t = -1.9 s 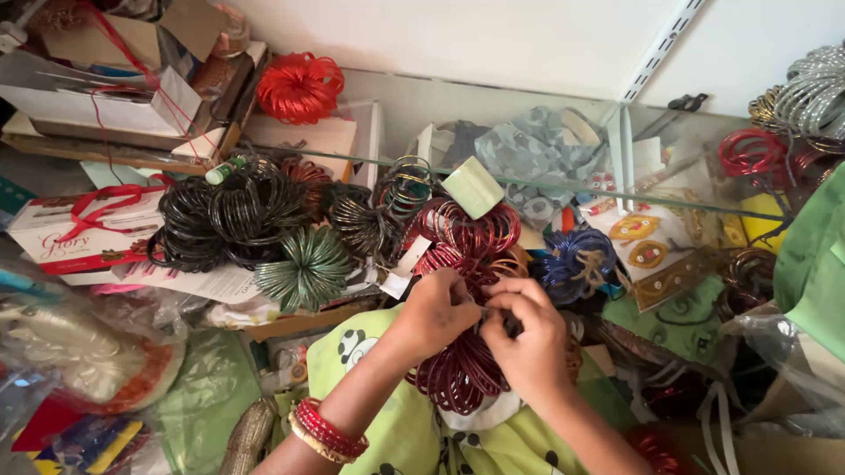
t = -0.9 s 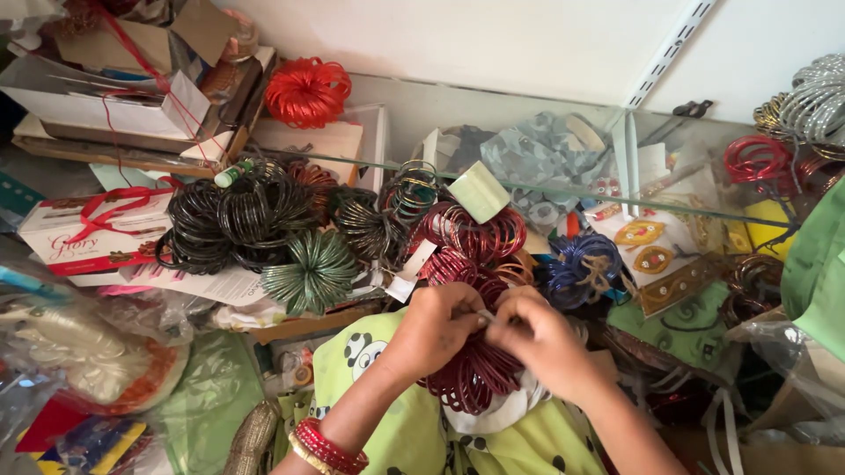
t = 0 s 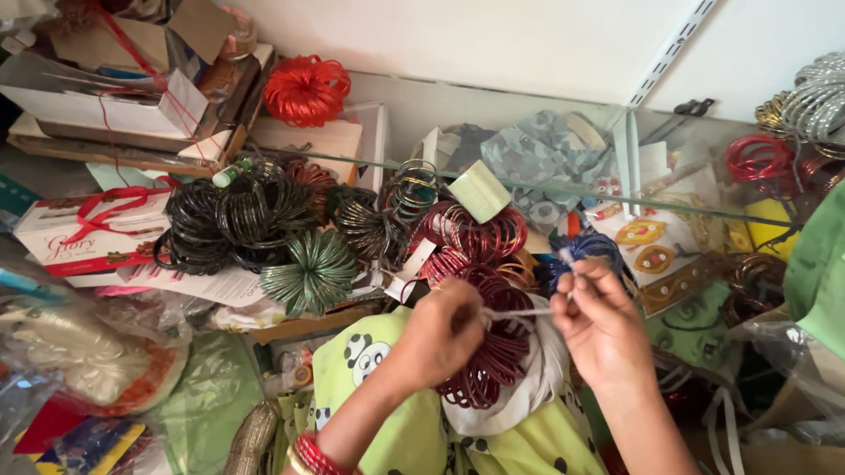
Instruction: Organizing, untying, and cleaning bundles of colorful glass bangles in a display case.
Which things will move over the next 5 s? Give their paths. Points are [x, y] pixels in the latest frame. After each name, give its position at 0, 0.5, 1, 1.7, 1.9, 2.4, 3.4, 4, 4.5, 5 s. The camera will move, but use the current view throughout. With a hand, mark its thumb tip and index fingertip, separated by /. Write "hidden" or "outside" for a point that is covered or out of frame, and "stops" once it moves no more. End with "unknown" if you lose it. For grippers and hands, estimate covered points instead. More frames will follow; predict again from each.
maroon bangle bundle: [486, 343] [502, 377] [462, 366] [467, 354] [468, 354] [491, 351] [523, 325] [495, 356] [472, 353] [464, 337]
left hand: [475, 316]/[475, 309] [522, 343]/[519, 357] [540, 440]/[530, 434] [427, 294]/[429, 297] [473, 318]/[473, 308] [467, 386]/[466, 381] [480, 323]/[475, 339] [476, 353]/[464, 344] [471, 352]/[467, 347] [468, 352]/[455, 351]
right hand: [582, 287]/[580, 274] [526, 225]/[525, 216] [482, 250]/[481, 244] [541, 249]/[530, 243] [538, 261]/[526, 259] [537, 241]/[528, 236] [400, 370]/[377, 370] [504, 224]/[491, 220] [492, 350]/[498, 341] [478, 358]/[479, 346]

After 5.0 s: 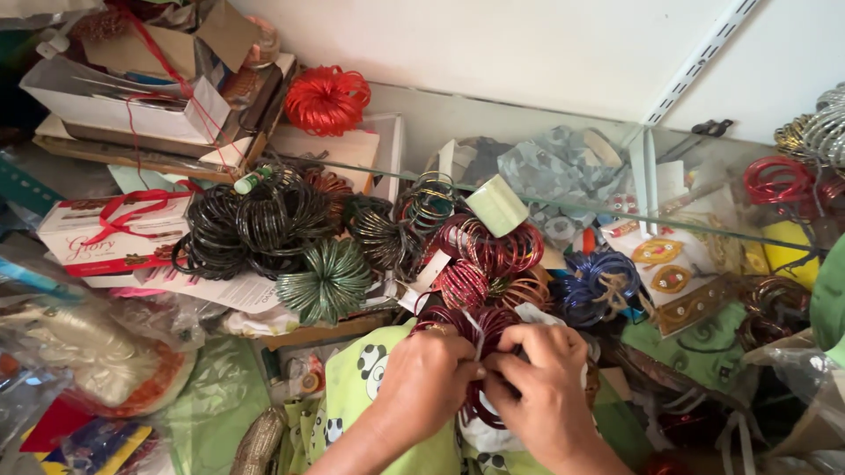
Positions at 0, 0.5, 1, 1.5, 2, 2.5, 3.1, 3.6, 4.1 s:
left hand: [479, 372]/[465, 370] [476, 377]/[484, 352] [471, 363]/[473, 362] [476, 371]/[476, 366] [462, 327]/[462, 326] [453, 324]/[461, 322] [464, 341]/[473, 334] [504, 369]/[497, 344] [505, 376]/[504, 371]
right hand: [488, 378]/[491, 367] [494, 369]/[491, 355] [491, 370]/[494, 358] [491, 390]/[499, 381] [493, 405]/[498, 396] [499, 405]/[507, 396] [501, 400]/[507, 389] [504, 385]/[507, 356] [521, 387]/[516, 364]

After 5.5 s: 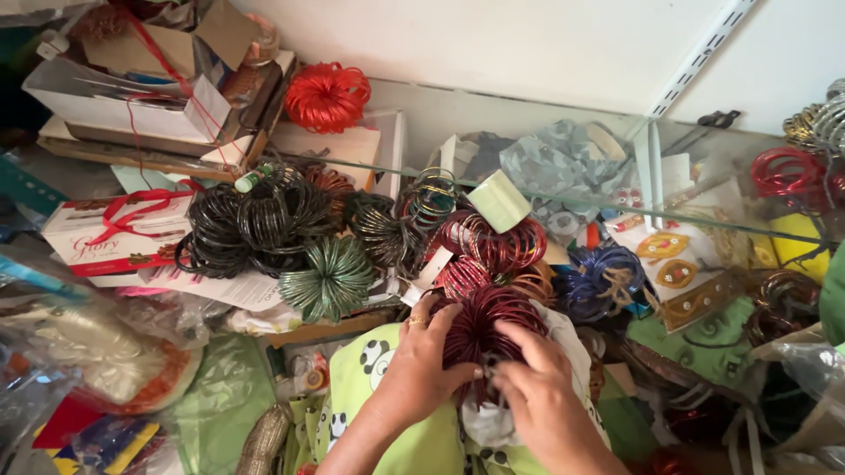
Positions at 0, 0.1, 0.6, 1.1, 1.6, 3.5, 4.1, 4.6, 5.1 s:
maroon bangle bundle: [485, 338] [485, 338] [485, 333] [484, 314] [469, 331] [452, 348] [450, 339] [415, 287] [352, 195]
white cloth: [508, 412] [508, 412] [508, 412] [508, 412] [508, 412] [628, 316] [468, 265] hidden hidden
left hand: [475, 375]/[455, 303] [474, 378]/[454, 304] [455, 325]/[427, 292] [391, 308]/[421, 290] [390, 302]/[436, 285] [429, 332]/[473, 321] [402, 353]/[427, 332] [350, 316]/[377, 307] [301, 189]/[299, 164]
right hand: [498, 385]/[502, 378] [501, 377]/[502, 360] [493, 381]/[488, 370] [517, 339]/[510, 311] [518, 395]/[515, 374] [720, 282]/[728, 269] [490, 283]/[487, 265] [477, 325]/[463, 240] [398, 209]/[407, 166]

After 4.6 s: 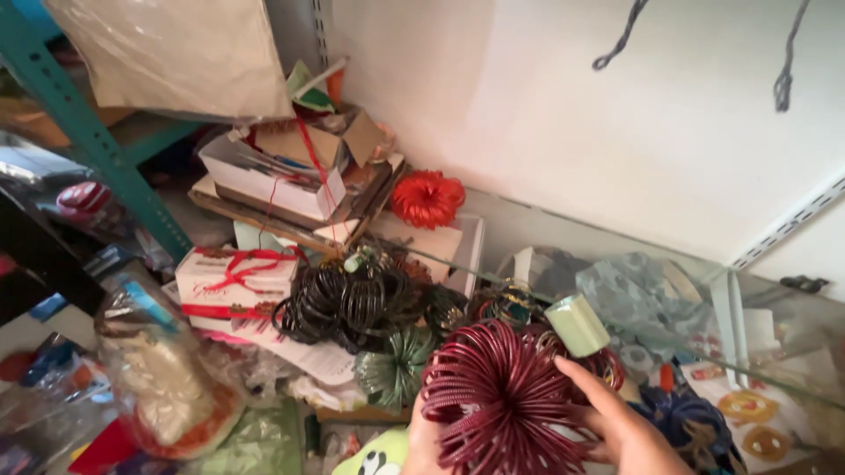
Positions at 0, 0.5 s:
maroon bangle bundle: [508, 400] [466, 301]
left hand: [437, 413]/[465, 410] [431, 289]/[427, 266]
right hand: [575, 458]/[562, 365] [502, 322]/[515, 285]

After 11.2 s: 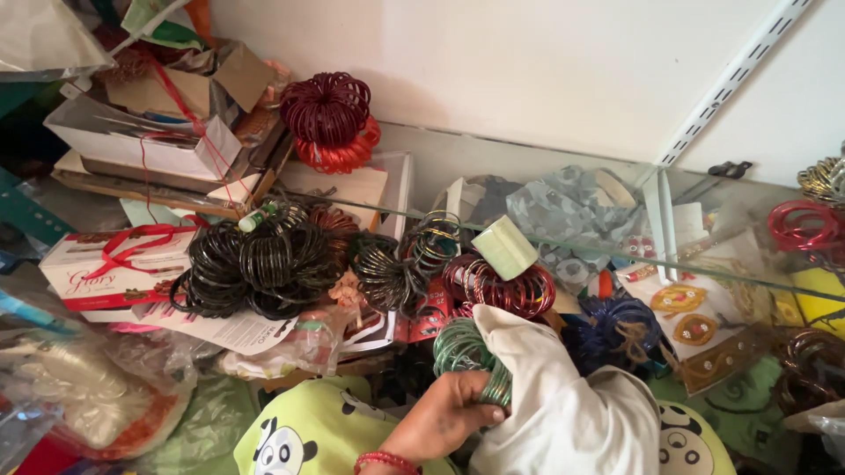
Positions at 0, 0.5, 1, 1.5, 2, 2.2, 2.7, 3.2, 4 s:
green bangle bundle: [475, 359] [472, 351] [459, 355] [405, 356] [396, 365] [400, 361] [437, 332] [444, 349] [449, 336]
white cloth: hidden hidden [551, 405] [557, 439] [520, 426] [510, 394] [519, 390] [499, 405] [502, 379]
left hand: [501, 416]/[500, 413] [497, 408]/[507, 400] [484, 370]/[483, 394] [422, 325]/[433, 341] [413, 330]/[428, 344] [418, 330]/[432, 348] [468, 354]/[476, 370] [485, 374]/[488, 358] [484, 399]/[496, 388]

